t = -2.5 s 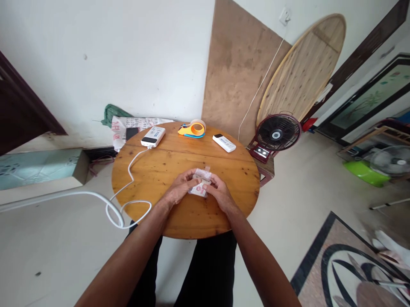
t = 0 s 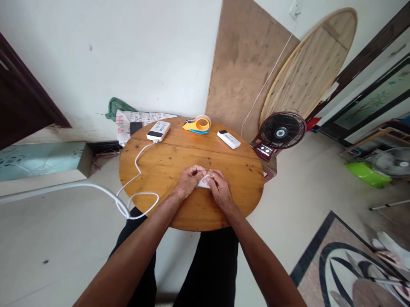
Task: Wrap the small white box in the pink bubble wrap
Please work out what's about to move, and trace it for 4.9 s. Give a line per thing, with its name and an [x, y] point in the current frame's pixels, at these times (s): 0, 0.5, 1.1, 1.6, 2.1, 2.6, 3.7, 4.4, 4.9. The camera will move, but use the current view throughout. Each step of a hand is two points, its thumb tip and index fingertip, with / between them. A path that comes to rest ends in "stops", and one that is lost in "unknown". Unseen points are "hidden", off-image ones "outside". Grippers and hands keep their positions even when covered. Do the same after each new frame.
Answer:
left hand: [208, 173]/[206, 174] [207, 171]/[205, 174] [206, 170]/[202, 175] [203, 168]/[203, 172] [202, 169]/[204, 170] [202, 169]/[204, 170] [201, 174]/[202, 168] [206, 173]/[204, 164] [206, 173]/[205, 166]
right hand: [208, 178]/[204, 176] [209, 179]/[205, 171] [207, 185]/[203, 176] [207, 184]/[202, 177] [207, 184]/[202, 179] [209, 182]/[205, 174] [210, 178]/[209, 170] [209, 169]/[206, 170] [210, 175]/[205, 173]

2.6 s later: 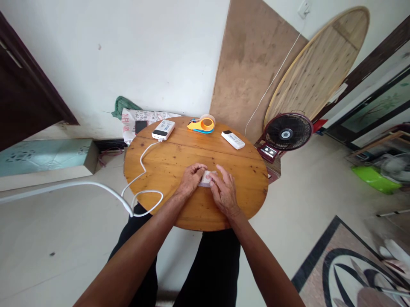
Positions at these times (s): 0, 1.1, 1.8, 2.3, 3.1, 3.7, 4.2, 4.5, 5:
left hand: [206, 169]/[208, 170] [205, 174]/[206, 168] [210, 173]/[208, 164] [210, 173]/[209, 166] [212, 174]/[209, 167] [212, 175]/[209, 165] [206, 169]/[204, 163] [209, 172]/[205, 163] [206, 170]/[203, 163]
right hand: [213, 183]/[209, 174] [214, 178]/[213, 170] [214, 169]/[210, 170] [214, 175]/[209, 174] [216, 178]/[211, 178] [219, 174]/[215, 173] [215, 177]/[209, 175] [213, 178]/[208, 177] [219, 175]/[214, 173]

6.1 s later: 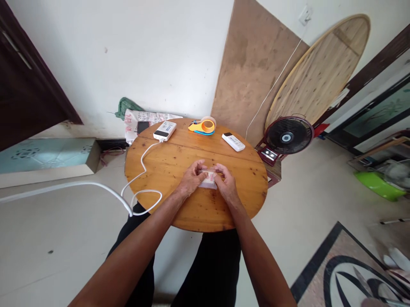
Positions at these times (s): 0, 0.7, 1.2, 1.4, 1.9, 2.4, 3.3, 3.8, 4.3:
left hand: [210, 174]/[205, 162] [210, 174]/[206, 163] [210, 174]/[207, 169] [210, 174]/[208, 172] [212, 174]/[209, 172] [211, 175]/[209, 171] [210, 175]/[206, 165] [206, 169]/[203, 163] [202, 167]/[199, 163]
right hand: [215, 175]/[216, 165] [212, 176]/[212, 166] [212, 176]/[209, 172] [213, 176]/[208, 176] [213, 177]/[209, 177] [216, 173]/[214, 171] [210, 174]/[211, 169] [216, 172]/[214, 168] [224, 168]/[221, 167]

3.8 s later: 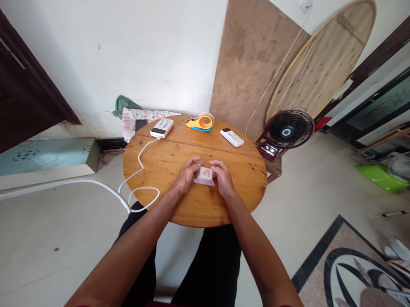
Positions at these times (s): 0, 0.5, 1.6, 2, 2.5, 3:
right hand: [213, 168]/[211, 164] [220, 164]/[218, 163] [224, 163]/[219, 162] stops

